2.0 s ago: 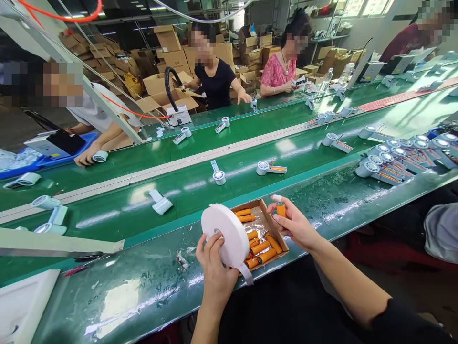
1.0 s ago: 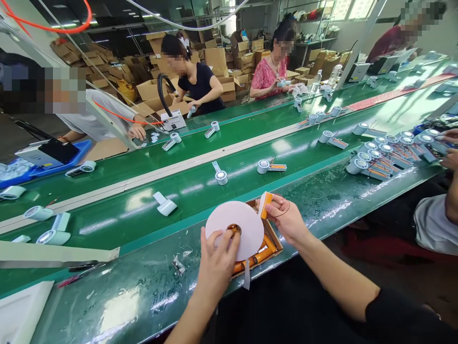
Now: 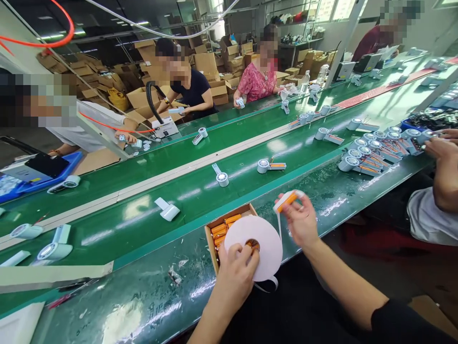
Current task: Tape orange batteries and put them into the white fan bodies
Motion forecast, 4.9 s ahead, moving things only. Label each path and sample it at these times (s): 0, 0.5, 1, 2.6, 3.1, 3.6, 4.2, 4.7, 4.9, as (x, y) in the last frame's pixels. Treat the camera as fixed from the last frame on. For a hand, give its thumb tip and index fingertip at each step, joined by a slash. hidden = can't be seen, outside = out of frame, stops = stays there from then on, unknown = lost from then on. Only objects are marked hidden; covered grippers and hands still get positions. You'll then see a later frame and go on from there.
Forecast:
white tape roll: (253, 247) (226, 226) (221, 230) (221, 230) (221, 230) (221, 230) (221, 230) (230, 237) (232, 235)
orange battery: (287, 202) (324, 207) (322, 209) (267, 170) hidden hidden (272, 165) stops
white fan body: (220, 176) (220, 176) (226, 166) (262, 170) (264, 164) (266, 157) (268, 159) (267, 170) (267, 170)
left hand: (246, 268)/(259, 251) (232, 240)/(229, 218) (238, 178)/(233, 175) (261, 178)/(258, 173) unknown
right hand: (290, 201)/(300, 192) (320, 209)/(324, 203) (316, 214)/(321, 203) (263, 176)/(261, 172) unknown

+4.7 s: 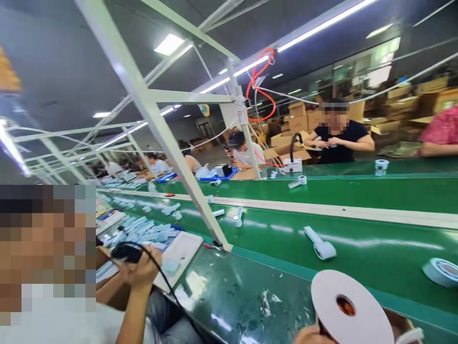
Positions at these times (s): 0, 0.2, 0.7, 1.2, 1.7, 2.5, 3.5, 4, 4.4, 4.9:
white tape roll: (351, 308) (353, 307) (330, 274) (303, 274) (315, 292) (329, 304) (369, 331) stops
orange battery: hidden hidden hidden hidden hidden (420, 317) outside outside outside (424, 254)
white fan body: (321, 245) (321, 245) (321, 245) (321, 245) (321, 245) (321, 245) (321, 245) (414, 258) (393, 267) (389, 248)
left hand: outside/(340, 336) outside (324, 296)/(338, 273) (319, 312)/(304, 274) (318, 329)/(316, 295) (315, 326)/(346, 319) (368, 258)/(365, 258) (407, 276)/(407, 253) (367, 263)/(374, 265) (438, 266)/(429, 258)

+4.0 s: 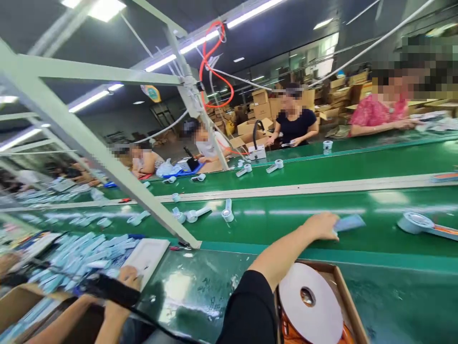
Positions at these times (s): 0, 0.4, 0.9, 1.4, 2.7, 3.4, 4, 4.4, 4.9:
white tape roll: (310, 301) (310, 301) (310, 301) (310, 301) (260, 252) (276, 265) (279, 259) (268, 252) (273, 255)
orange battery: (407, 253) (373, 235) (346, 221) hidden (370, 239) stops
white fan body: (342, 225) (330, 237) (331, 221) (334, 220) (357, 233) stops
left hand: (339, 239)/(339, 220) (314, 235)/(319, 235) (357, 226)/(352, 221) (334, 213)/(330, 209) (275, 272)/(261, 245) (290, 302)/(279, 268) (293, 298)/(283, 260) (282, 286)/(271, 256) (287, 289)/(277, 263)

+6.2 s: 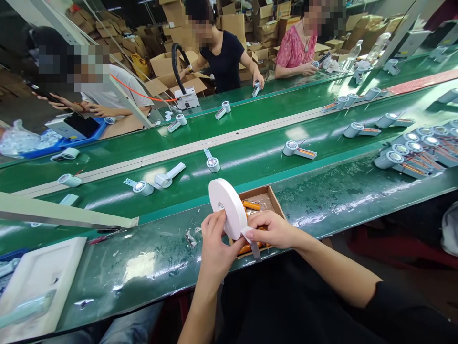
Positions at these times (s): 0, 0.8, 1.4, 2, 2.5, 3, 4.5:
white tape roll: (227, 208) (217, 204) (220, 205) (215, 204) (220, 206) stops
left hand: (243, 233)/(231, 211) (229, 230)/(219, 208) (230, 228)/(224, 211) (226, 226)/(220, 210) (230, 228)/(224, 212) (229, 230)/(229, 212) (227, 230)/(225, 212)
right hand: (246, 236)/(252, 244) (251, 220)/(248, 220) (248, 222)/(248, 227) (256, 220)/(257, 223) (247, 225)/(249, 230) (253, 229)/(258, 230) (251, 227)/(255, 230)

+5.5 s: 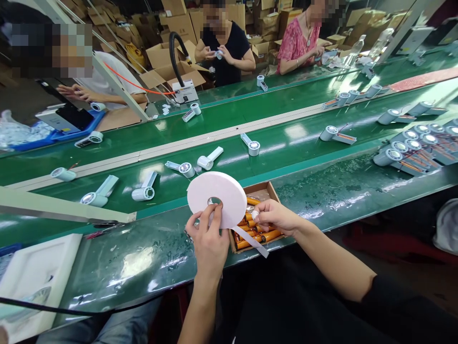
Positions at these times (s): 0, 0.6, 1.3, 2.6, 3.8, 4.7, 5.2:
white tape roll: (217, 199) (220, 201) (220, 201) (223, 202) (227, 204) (243, 208) (232, 204)
left hand: (220, 222)/(223, 205) (227, 225)/(223, 207) (223, 224)/(225, 207) (226, 225)/(228, 211) (228, 224)/(231, 211) (238, 235)/(243, 217) (234, 228)/(233, 212)
right hand: (253, 222)/(257, 224) (243, 223)/(248, 227) (253, 222)/(257, 224) (258, 211)/(257, 216) (260, 214)/(263, 219) (272, 222)/(272, 220) (271, 220)/(280, 228)

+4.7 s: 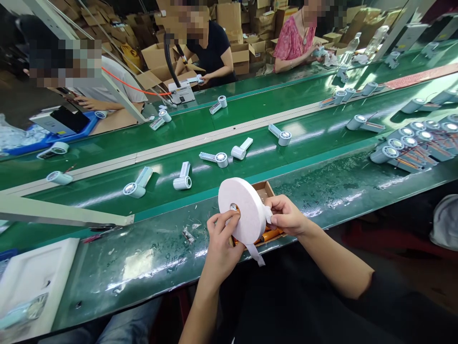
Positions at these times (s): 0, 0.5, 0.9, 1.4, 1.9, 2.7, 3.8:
white tape roll: (241, 209) (230, 205) (228, 205) (217, 203) (217, 210) (246, 223) (273, 188)
orange battery: hidden hidden hidden (248, 200) (251, 187) (260, 192) (331, 188)
left hand: (237, 236)/(242, 218) (233, 229)/(232, 213) (232, 229)/(231, 213) (225, 226)/(219, 208) (219, 230)/(221, 216) (226, 232)/(249, 230) (318, 159)/(313, 152)
right hand: (270, 223)/(271, 220) (269, 221)/(279, 229) (268, 216)/(264, 215) (263, 206)/(259, 206) (251, 195)/(247, 187) (268, 201)/(271, 201) (340, 194)/(330, 170)

